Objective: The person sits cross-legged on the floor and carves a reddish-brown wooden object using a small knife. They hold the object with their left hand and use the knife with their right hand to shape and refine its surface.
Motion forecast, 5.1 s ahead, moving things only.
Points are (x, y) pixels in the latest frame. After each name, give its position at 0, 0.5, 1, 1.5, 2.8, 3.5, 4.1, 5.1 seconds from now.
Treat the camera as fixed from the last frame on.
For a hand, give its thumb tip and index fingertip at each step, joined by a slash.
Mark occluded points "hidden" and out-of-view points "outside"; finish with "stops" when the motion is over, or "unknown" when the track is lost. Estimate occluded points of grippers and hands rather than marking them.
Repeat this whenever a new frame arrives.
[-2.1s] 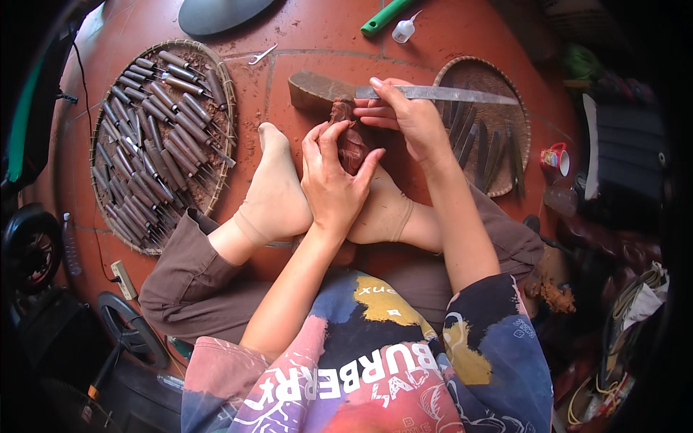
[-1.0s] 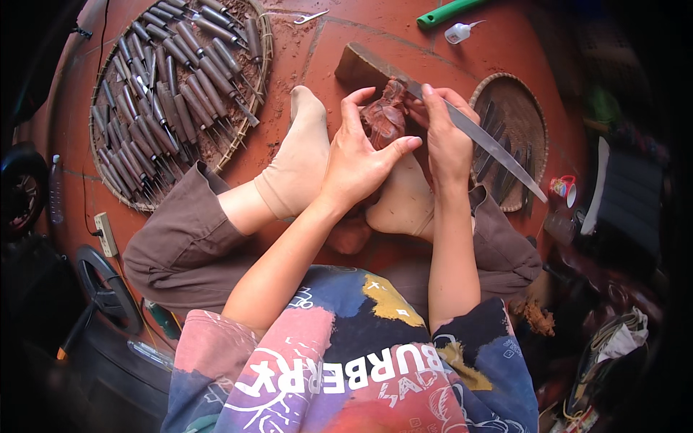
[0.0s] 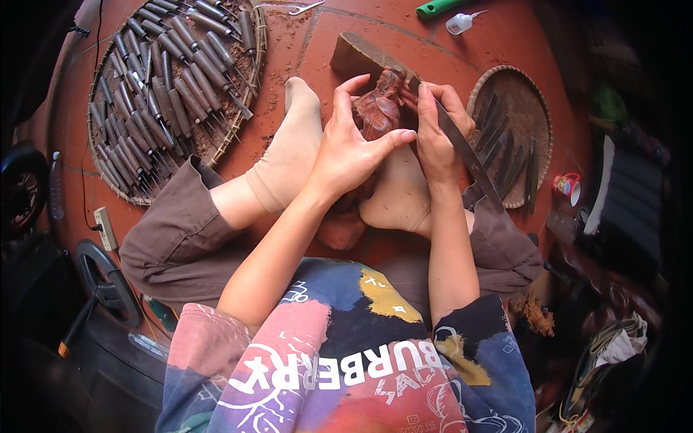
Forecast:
long flat steel carving blade: (457, 139) (435, 136) (438, 139) (443, 132) (460, 43) (420, 40) (421, 38) (412, 52)
left hand: (411, 139)/(363, 80) (395, 134)/(361, 77) (398, 135)/(365, 77) (395, 135)/(363, 78) (421, 63)/(424, 50) (395, 54)/(400, 44) (400, 64)/(395, 47) (394, 63)/(402, 44)
right hand: (414, 88)/(416, 92) (404, 85)/(406, 85) (409, 87)/(413, 87) (409, 81)/(409, 86) (545, 13)/(493, 7) outside/(462, 7) outside/(469, 14) outside/(452, 16)

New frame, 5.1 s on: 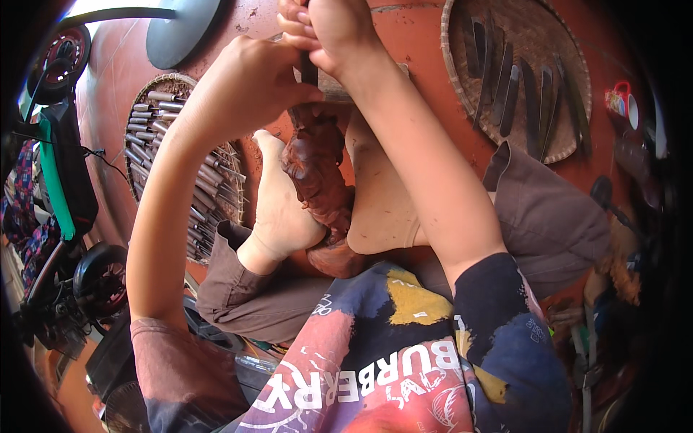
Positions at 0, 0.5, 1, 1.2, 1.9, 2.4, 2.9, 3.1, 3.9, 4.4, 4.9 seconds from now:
long flat steel carving blade: (309, 60) (293, 59) (275, 65) (279, 59) (348, 32) (351, 20) (340, 24) (324, 21) (308, 2) (304, 11) (308, 6)
left hand: (305, 81)/(303, 54) (301, 80)/(293, 63) (296, 82)/(288, 80) (295, 83)/(291, 81) (330, 188)/(297, 148) (459, 200)/(391, 114) (438, 177)/(342, 99) (429, 168)/(332, 94) (405, 155)/(306, 78) (405, 157)/(302, 83) (388, 149)/(275, 81)
right hand: outside outside (184, 14)/outside (186, 17)/outside (337, 11)/(321, 30) (311, 103)/(308, 94) (315, 105)/(311, 98) (311, 97)/(307, 90) (303, 85)/(302, 74) (305, 88)/(304, 80) (304, 72)/(304, 67)

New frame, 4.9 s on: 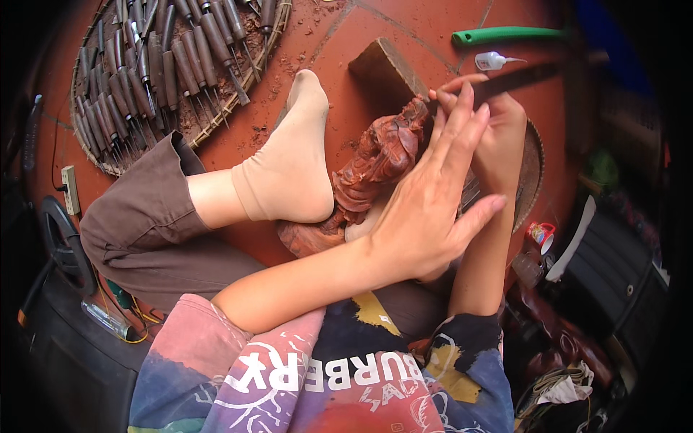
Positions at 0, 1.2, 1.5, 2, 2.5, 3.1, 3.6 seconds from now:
long flat steel carving blade: (507, 81) (507, 129) (511, 130) (513, 126) (515, 115) (516, 105) (511, 140)
left hand: (494, 205)/(485, 108) (472, 230)/(495, 159) (472, 218)/(495, 147) (472, 211)/(497, 143) (471, 209)/(492, 128) (478, 209)/(497, 122) (466, 213)/(495, 143)
right hand: (444, 91)/(446, 89) (431, 123)/(439, 108) (431, 120)/(441, 107) (437, 112)/(440, 108) (437, 109)/(437, 106) (435, 103)/(444, 107) (436, 112)/(437, 109)

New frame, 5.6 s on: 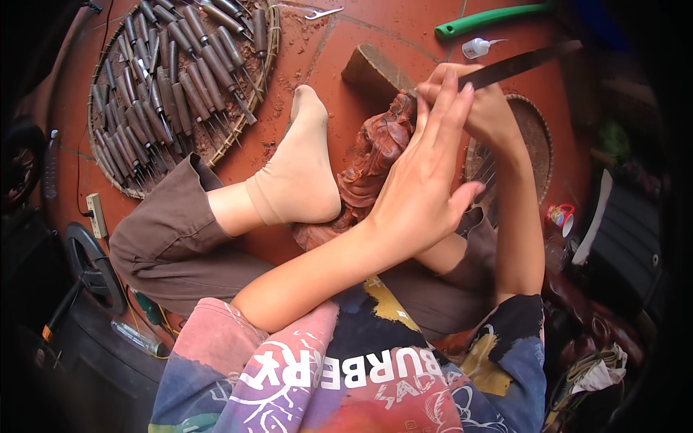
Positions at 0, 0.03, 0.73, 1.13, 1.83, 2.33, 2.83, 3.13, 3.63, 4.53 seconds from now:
reddish-brown carved wooden statue: (366, 171) (366, 171) (362, 164) (359, 159) (374, 149) (368, 157) stops
long flat steel carving blade: (498, 71) (498, 75) (524, 228) (523, 224) (516, 145) (522, 151) (529, 140) (517, 134) (514, 101) (506, 91)
left hand: (472, 183)/(471, 87) (471, 184)/(472, 87) (392, 146)/(361, 91) (391, 153)/(371, 98) (390, 164)/(373, 86) (422, 213)/(449, 168) (469, 225)/(488, 161) (476, 210)/(480, 139) (479, 197)/(483, 117) (484, 195)/(470, 97)
right hand: (423, 93)/(429, 94) (424, 91)/(429, 92) (483, 193)/(474, 204) (476, 201)/(479, 196) (479, 145)/(479, 136) (465, 128)/(473, 126) (463, 113)/(469, 111) (429, 114)/(441, 104) (434, 99)/(441, 92) (434, 96)/(442, 102)

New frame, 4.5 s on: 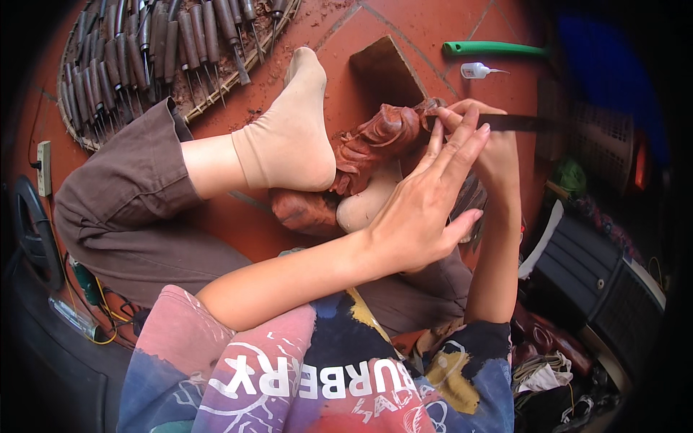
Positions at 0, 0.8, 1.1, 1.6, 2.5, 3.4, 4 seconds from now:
long flat steel carving blade: (509, 122) hidden hidden (472, 110) (467, 115) (459, 103) (469, 105)
left hand: (474, 206)/(492, 121) (490, 113)/(505, 105) (470, 110)/(479, 103) (442, 95)/(441, 87) (444, 101)/(441, 89) (438, 97)/(429, 81) (443, 90)/(442, 83)
right hand: (445, 109)/(447, 116) (531, 106)/(519, 101) (598, 133)/(560, 133) (557, 98)/(522, 104) (550, 102)/(522, 119) (547, 84)/(519, 88) (559, 98)/(528, 98)

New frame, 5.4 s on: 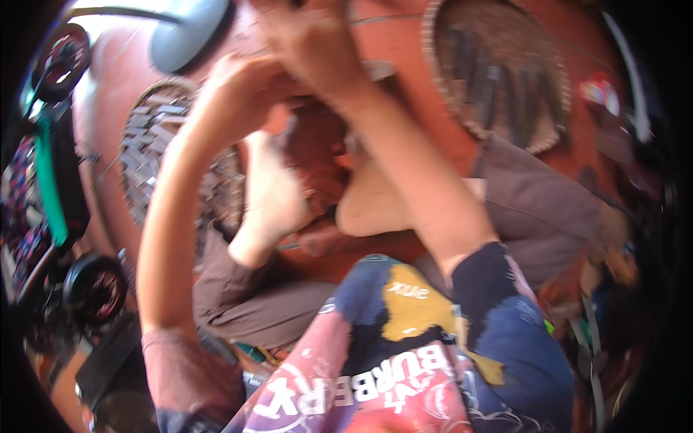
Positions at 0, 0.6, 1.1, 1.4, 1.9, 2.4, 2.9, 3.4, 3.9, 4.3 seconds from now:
flat steel blade with rounded tip: (493, 101) (493, 101) (475, 84) (457, 70) (401, 32) (266, 39) (280, 62) (292, 82) (291, 63) (353, 45)
left hand: (291, 86)/(287, 82) (272, 145)/(253, 114) (281, 172)/(276, 151) (292, 172)/(283, 151) (330, 184)/(297, 141) (299, 88)/(285, 86) (305, 105)/(289, 100) (298, 102)/(293, 95) (292, 90)/(293, 82) (336, 144)/(300, 101)
right hand: outside/(245, 36) (524, 65)/(533, 59) (486, 98)/(499, 104) (488, 104)/(495, 111) (416, 36)/(393, 24) outside/(234, 15) outside/(253, 33) outside/(268, 19) outside/(279, 15) (348, 50)/(326, 49)

